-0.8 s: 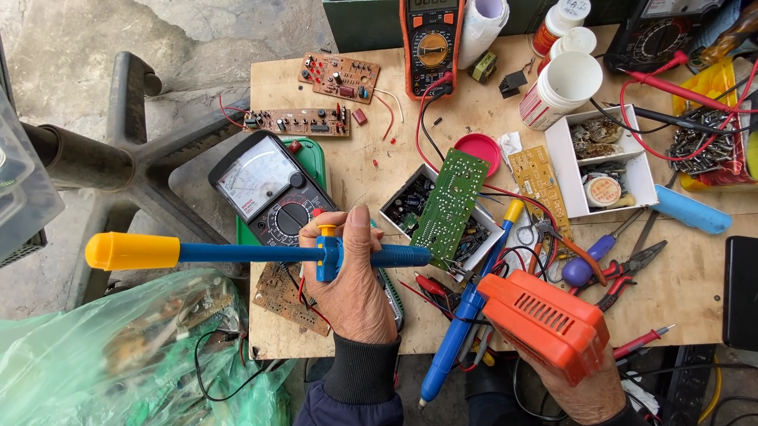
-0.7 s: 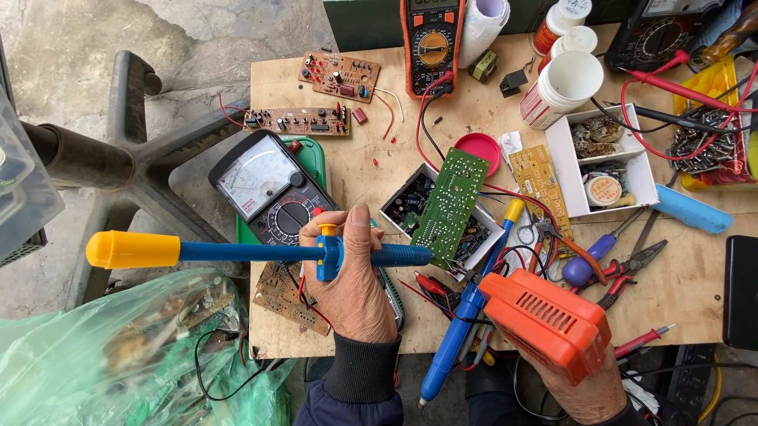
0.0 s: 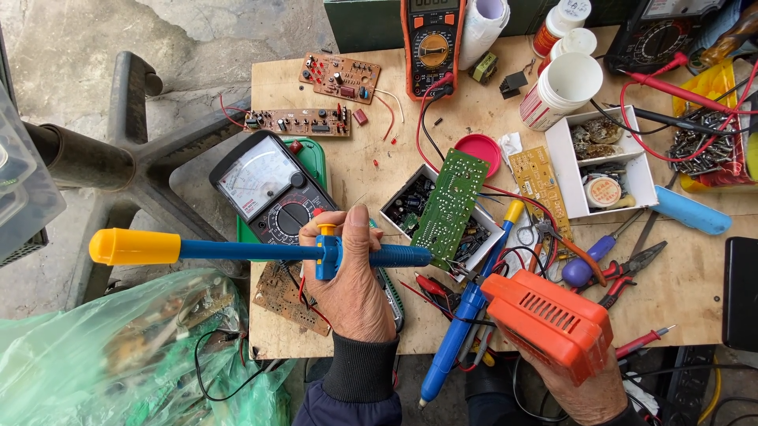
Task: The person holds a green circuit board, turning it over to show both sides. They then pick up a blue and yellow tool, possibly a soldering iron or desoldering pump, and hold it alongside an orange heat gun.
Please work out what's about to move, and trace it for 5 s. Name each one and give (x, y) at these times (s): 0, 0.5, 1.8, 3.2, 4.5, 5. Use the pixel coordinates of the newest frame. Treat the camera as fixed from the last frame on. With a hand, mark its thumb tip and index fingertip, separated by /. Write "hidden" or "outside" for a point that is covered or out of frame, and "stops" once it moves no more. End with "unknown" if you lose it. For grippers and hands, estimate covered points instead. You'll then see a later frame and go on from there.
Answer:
blue and yellow desoldering pump: (268, 252) (269, 251) (280, 241) (245, 301) (538, 418) outside
orange soldering gun: (548, 322) (547, 320) (548, 320) (750, 219) outside outside
left hand: (357, 212)/(341, 219) (357, 213)/(340, 219) (371, 207)/(356, 215) (323, 272)/(311, 271) outside/(504, 398) outside/(566, 421)
right hand: (520, 342)/(506, 320) (518, 342)/(506, 319) (513, 337)/(499, 314) (674, 225)/(662, 236) (718, 327)/(708, 280) (696, 354)/(657, 326)

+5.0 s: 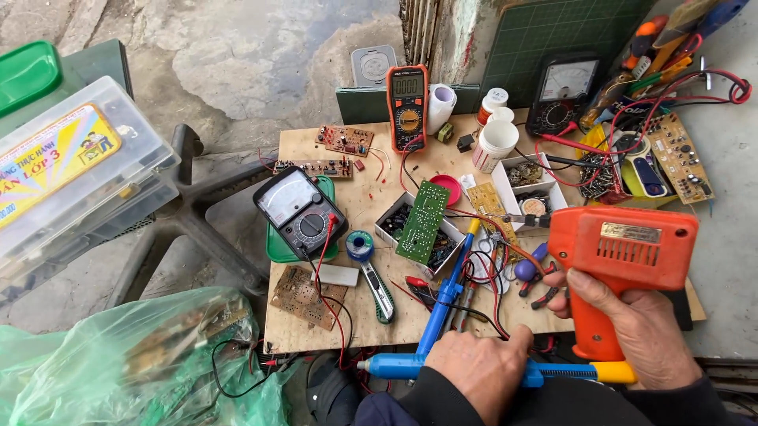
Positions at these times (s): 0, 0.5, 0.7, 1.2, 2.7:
blue and yellow desoldering pump: (503, 370) (479, 378) (480, 378) (342, 228) (329, 200)
orange soldering gun: (619, 257) (571, 268) (573, 270) (543, 292) (499, 304)
left hand: (506, 359)/(511, 346) (514, 362)/(514, 355) (502, 366)/(503, 357) (393, 242)/(385, 251) (385, 194)/(371, 195)
right hand: (571, 271)/(554, 265) (530, 285)/(517, 279) (536, 283)/(518, 282) (511, 309)/(508, 307) (492, 335)/(477, 309)

